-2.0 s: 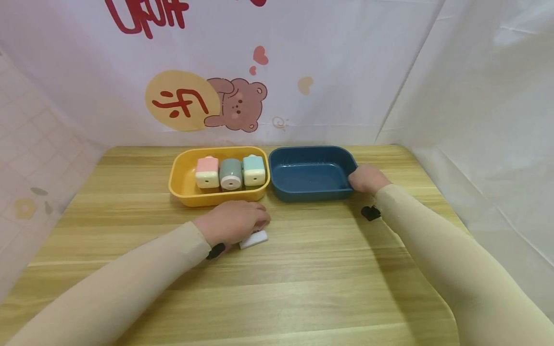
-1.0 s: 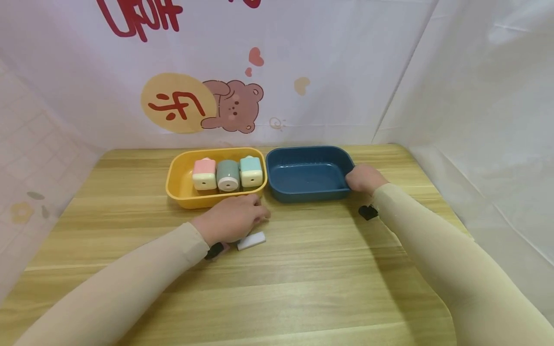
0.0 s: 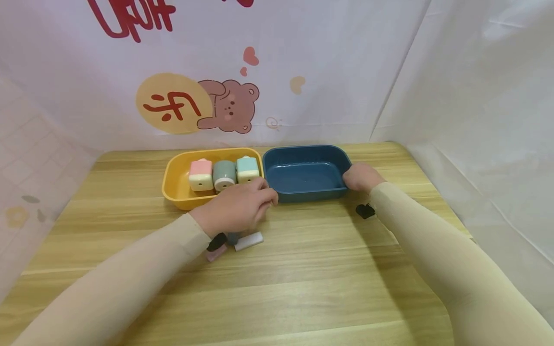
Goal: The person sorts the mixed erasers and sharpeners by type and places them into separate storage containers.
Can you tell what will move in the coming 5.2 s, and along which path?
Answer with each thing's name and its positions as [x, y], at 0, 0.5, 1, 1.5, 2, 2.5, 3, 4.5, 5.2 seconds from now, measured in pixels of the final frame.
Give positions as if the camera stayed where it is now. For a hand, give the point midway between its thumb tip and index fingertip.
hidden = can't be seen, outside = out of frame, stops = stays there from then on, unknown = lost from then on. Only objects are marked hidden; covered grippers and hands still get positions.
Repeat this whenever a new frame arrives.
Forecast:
left hand: [274, 204] [282, 192] [284, 183] [292, 170] [301, 155] [306, 156] [307, 152] [292, 179] [299, 180]

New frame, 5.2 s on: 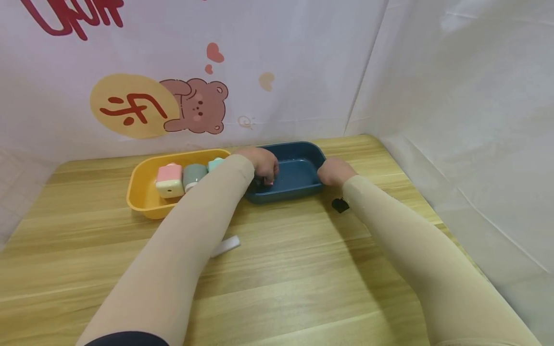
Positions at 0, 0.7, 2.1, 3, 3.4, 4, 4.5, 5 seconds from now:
long white eraser: [226, 246] [226, 246] hidden hidden hidden hidden hidden [237, 239]
left hand: [274, 180] [280, 168] [253, 245] [248, 255] [243, 252] [239, 239] stops

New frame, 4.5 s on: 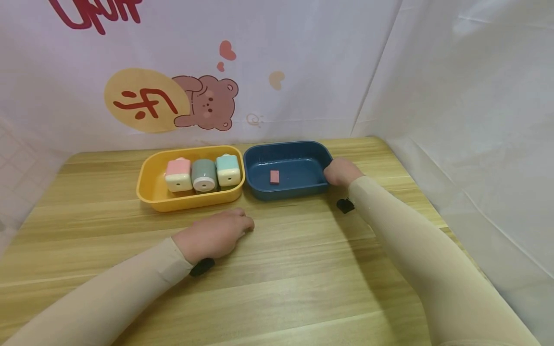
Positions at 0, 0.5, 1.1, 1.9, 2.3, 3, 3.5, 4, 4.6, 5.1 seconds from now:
long white eraser: hidden [243, 235] [248, 231] [249, 229] [249, 228] [253, 226] [254, 222] [260, 227] [264, 214] [267, 203]
left hand: [248, 232] [246, 234] [252, 231] [255, 232] [257, 229] [261, 233] [260, 232] [268, 233] [268, 221] [268, 213]

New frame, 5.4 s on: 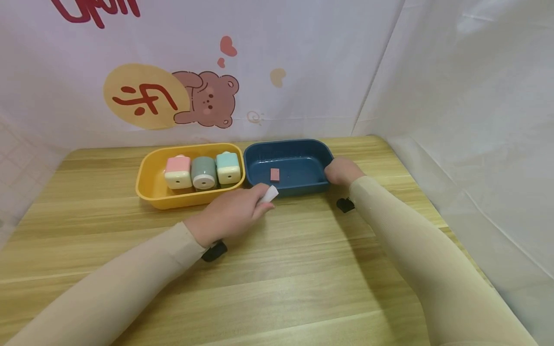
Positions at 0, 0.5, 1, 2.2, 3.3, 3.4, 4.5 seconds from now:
long white eraser: [267, 196] [267, 191] [270, 184] [272, 182] [278, 171] [278, 168] [283, 174]
left hand: [270, 204] [269, 198] [273, 193] [277, 180] [280, 172] [281, 171] [283, 177]

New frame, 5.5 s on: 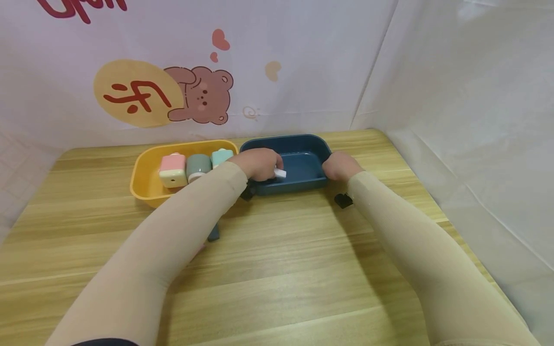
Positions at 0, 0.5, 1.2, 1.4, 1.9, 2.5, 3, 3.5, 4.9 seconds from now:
left hand: [278, 175] [280, 177] [277, 178] [276, 178] [282, 179] [287, 181] [287, 178] [285, 172] [201, 238]

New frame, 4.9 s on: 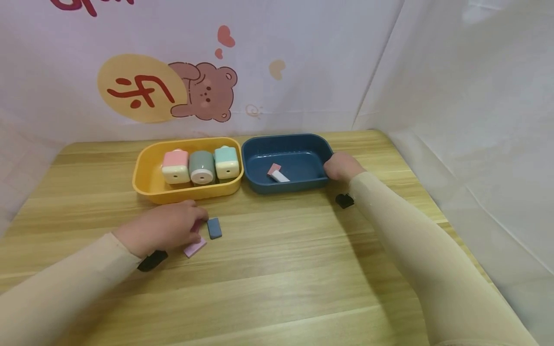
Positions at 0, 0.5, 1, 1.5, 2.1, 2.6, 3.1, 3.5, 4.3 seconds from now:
purple eraser: hidden hidden [192, 226] [192, 221] [206, 208] [231, 189] [245, 176] [251, 169] [269, 160]
left hand: [204, 234] [201, 236] [199, 235] [194, 229] [210, 216] [234, 195] [247, 183] [250, 176] [274, 167]

